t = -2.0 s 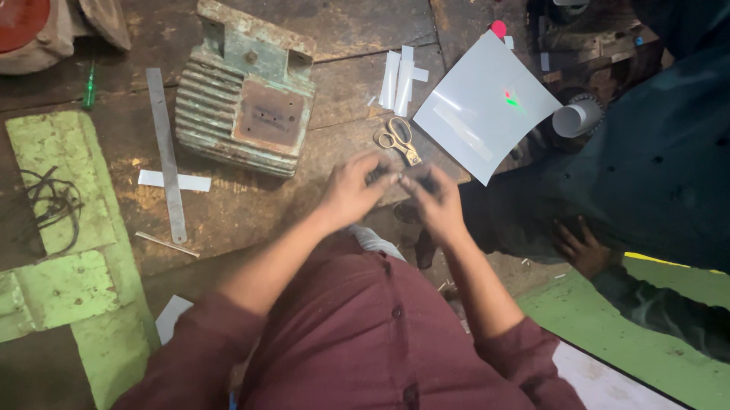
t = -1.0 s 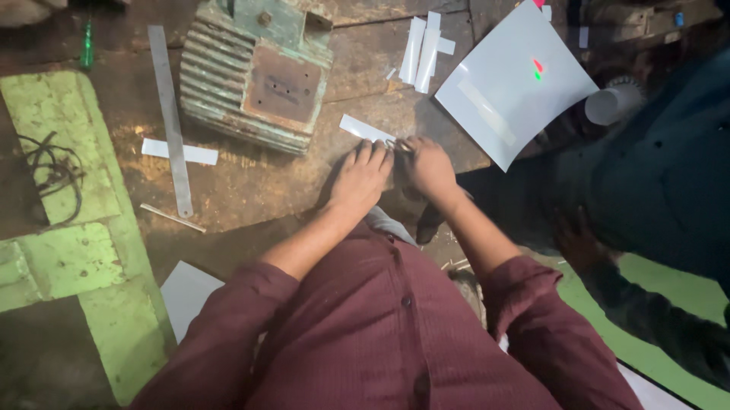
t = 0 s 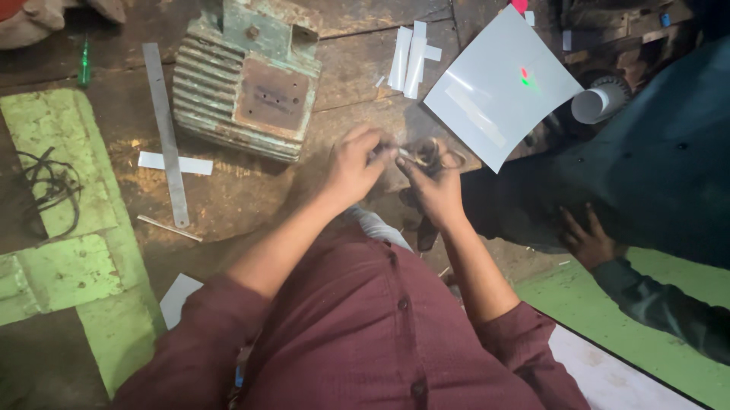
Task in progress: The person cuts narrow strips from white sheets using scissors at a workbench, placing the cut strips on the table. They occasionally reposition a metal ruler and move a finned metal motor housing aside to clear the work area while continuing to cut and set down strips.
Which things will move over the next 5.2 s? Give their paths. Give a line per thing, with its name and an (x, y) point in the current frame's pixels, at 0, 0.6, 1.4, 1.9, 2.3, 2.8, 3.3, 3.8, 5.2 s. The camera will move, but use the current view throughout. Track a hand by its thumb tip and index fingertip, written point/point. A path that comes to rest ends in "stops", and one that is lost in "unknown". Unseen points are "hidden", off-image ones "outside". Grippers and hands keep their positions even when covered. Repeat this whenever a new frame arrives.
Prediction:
brass-handled scissors: (435, 166) (401, 151) (405, 140) (415, 145) stops
green finned motor housing: (246, 82) (246, 82) (246, 82) (246, 82) (246, 82) (246, 82) (246, 82) (260, 94) (295, 92)
narrow white strip: (400, 154) (352, 148) (370, 156) (328, 148) (300, 120) (294, 112) hidden hidden hidden
left hand: (391, 151)/(389, 141) (368, 181)/(380, 150) (367, 145)/(376, 127) (302, 170)/(297, 160) (256, 219)/(251, 211) (255, 225)/(250, 218) (245, 200)/(241, 197) (218, 105)/(175, 99) (244, 129)/(243, 99)
right hand: (401, 158)/(410, 152) (388, 150)/(396, 138) (393, 156)/(406, 121) (332, 160)/(329, 139) (289, 121)/(289, 106) (295, 125)/(295, 106) (292, 126)/(294, 107) (317, 109)/(315, 92) (343, 132)/(335, 125)

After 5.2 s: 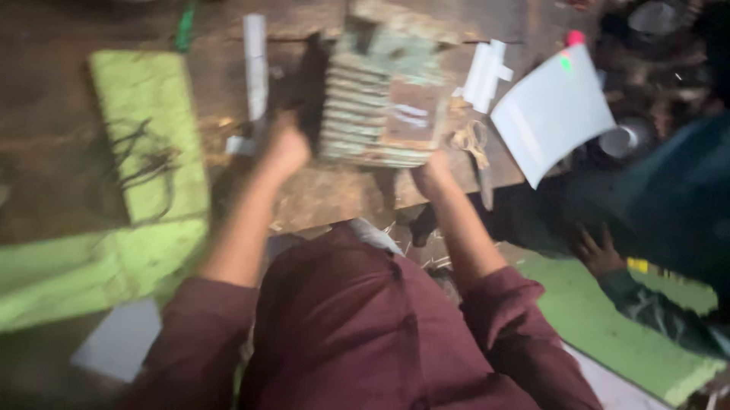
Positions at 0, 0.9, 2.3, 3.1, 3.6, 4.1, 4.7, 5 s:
green finned motor housing: (388, 91) (364, 91) (370, 95) stops
narrow white strip: hidden (395, 141) (438, 192) (410, 199) (410, 184) (417, 201) stops
left hand: (306, 115)/(304, 82) (374, 133)/(379, 80) (428, 186)/(430, 177) (394, 178)/(391, 168) (395, 188)/(399, 170) (412, 194)/(416, 176) (409, 188)/(412, 179) (411, 184)/(412, 174)
right hand: (401, 131)/(390, 122) (405, 188)/(406, 164) (452, 205)/(457, 188) (432, 191)/(437, 179) (423, 191)/(426, 181) (433, 191)/(441, 180) (427, 203)/(437, 193) (431, 188)/(436, 181)

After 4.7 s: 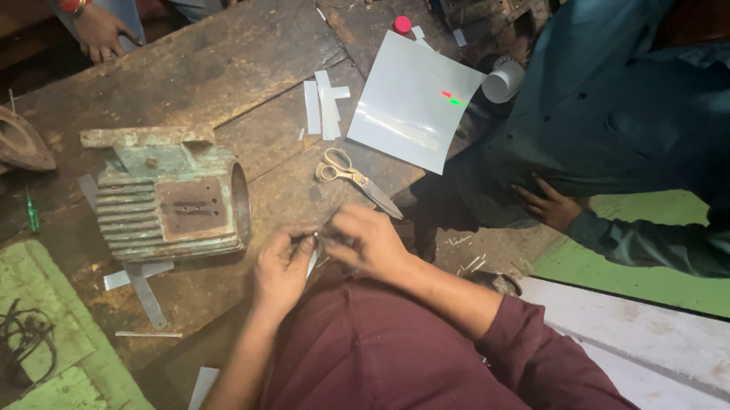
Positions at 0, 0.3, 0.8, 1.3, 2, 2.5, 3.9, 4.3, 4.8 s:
brass-handled scissors: (357, 179) (357, 179) (357, 179) (342, 193) (361, 188) (378, 183) (373, 184) (345, 163) (357, 171)
narrow white strip: (313, 255) (324, 251) (341, 199) (301, 197) (306, 191) (346, 203) (312, 191) (297, 195) (275, 201)
left hand: (311, 237)/(312, 228) (314, 232)/(313, 222) (331, 198)/(329, 190) (336, 217)/(333, 195) (339, 209)/(337, 196) (354, 231)/(348, 223) (347, 215)/(342, 192) (314, 196)/(316, 179) (264, 235)/(249, 227)
right hand: (326, 245)/(330, 232) (328, 228)/(331, 219) (342, 200)/(347, 192) (343, 192)/(342, 176) (334, 174)/(338, 163) (346, 193)/(350, 189) (347, 180)/(344, 169) (345, 191)/(344, 157) (282, 208)/(267, 192)

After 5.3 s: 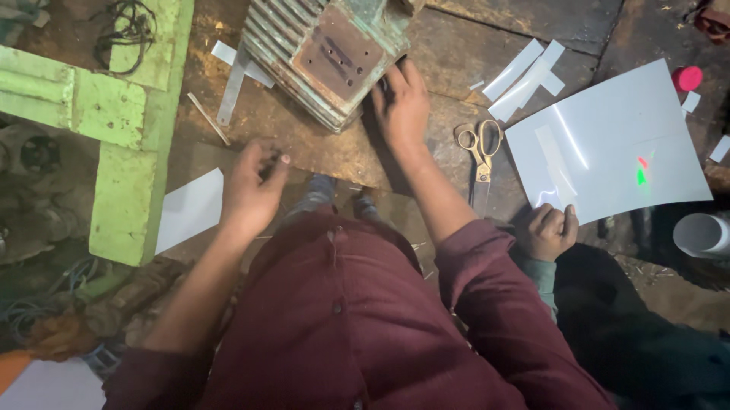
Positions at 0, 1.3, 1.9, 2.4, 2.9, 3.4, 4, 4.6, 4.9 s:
green finned motor housing: (327, 48) (327, 48) (350, 38) (414, 59) (402, 60) (328, 39) (337, 55) (278, 55) (275, 52)
narrow white strip: (512, 69) (512, 69) (512, 69) (512, 69) (512, 69) (512, 69) (463, 97) (444, 116) (410, 141)
left hand: (287, 159)/(279, 147) (265, 68)/(242, 48) (310, 102)/(307, 80) (363, 94)/(358, 74) (347, 96)/(355, 63) outside (333, 102)/(327, 77) (269, 117)/(260, 105) (287, 97)/(272, 95)
right hand: (374, 88)/(381, 68) (388, 94)/(386, 75) (408, 99)/(418, 78) (491, 87)/(478, 78) (443, 108)/(461, 80) (468, 92)/(487, 66) (441, 138)/(454, 119) (417, 169)/(428, 142) (401, 195)/(410, 171)

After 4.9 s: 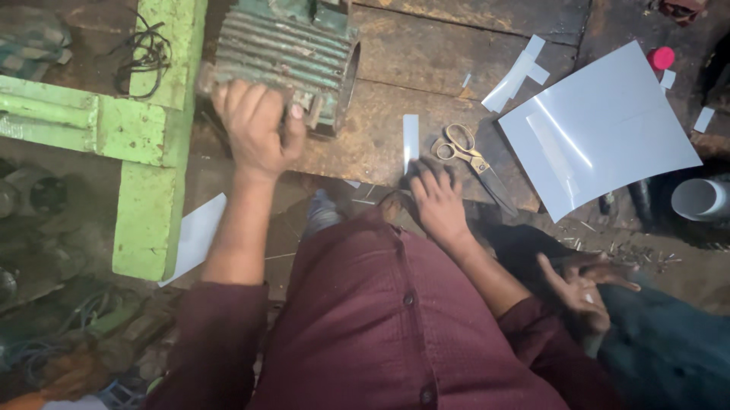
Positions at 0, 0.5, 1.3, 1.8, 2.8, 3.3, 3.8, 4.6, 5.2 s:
green finned motor housing: (285, 63) (288, 51) (315, 47) (314, 44) (303, 38) stops
narrow white strip: (411, 142) (403, 154) (404, 185) (399, 192) (409, 184) (419, 194) (410, 199) (412, 193) (405, 180)
left hand: (295, 106)/(279, 108) (274, 79)/(255, 78) (313, 47)/(295, 36) (311, 39)/(295, 35) (403, 186)/(402, 166) (410, 191)/(414, 179) (421, 178)/(424, 167) (421, 176)/(424, 167) (409, 194)/(419, 158)
right hand: (406, 197)/(412, 173) (421, 199)/(412, 178) (437, 179)/(441, 168) (430, 183)/(434, 174) (429, 184)/(431, 175) (430, 201)/(433, 188) (433, 183)/(442, 177) (437, 185)/(440, 181) (431, 190)/(436, 183)

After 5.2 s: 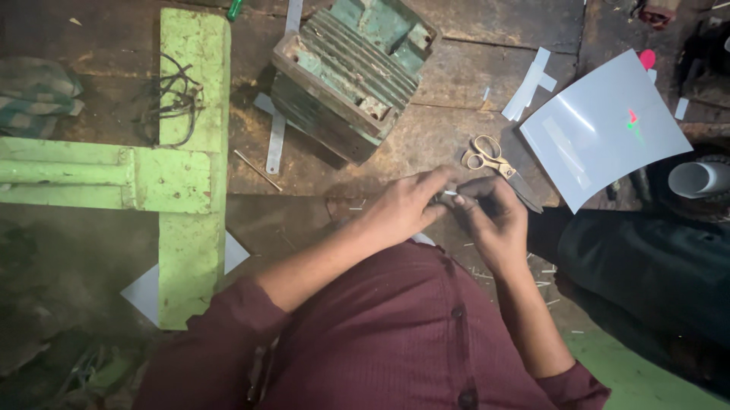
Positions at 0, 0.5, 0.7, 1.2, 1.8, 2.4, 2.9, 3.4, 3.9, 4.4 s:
brass-handled scissors: (502, 169) (502, 169) (502, 169) (502, 169) (502, 169) (479, 185) (482, 183) (479, 194) (498, 193) (479, 179)
narrow white strip: (448, 196) (451, 200) (448, 202) (451, 194) (467, 172) (424, 150) (423, 151) (447, 183) (451, 194) (421, 143)
left hand: (447, 207)/(455, 172) (441, 200)/(446, 190) (437, 200)/(445, 193) (446, 196)/(447, 185) (459, 168)/(463, 159) (432, 186)/(446, 163) (431, 187)/(444, 167) (437, 214)/(451, 210) (452, 173)/(450, 172) (432, 179)/(440, 164)
right hand: (463, 199)/(468, 193) (461, 212)/(465, 202) (454, 214)/(463, 204) (459, 201)/(464, 194) (465, 178)/(479, 170) (459, 171)/(464, 157) (464, 172)/(463, 154) (458, 174)/(452, 171) (466, 184)/(473, 173) (458, 166)/(462, 152)

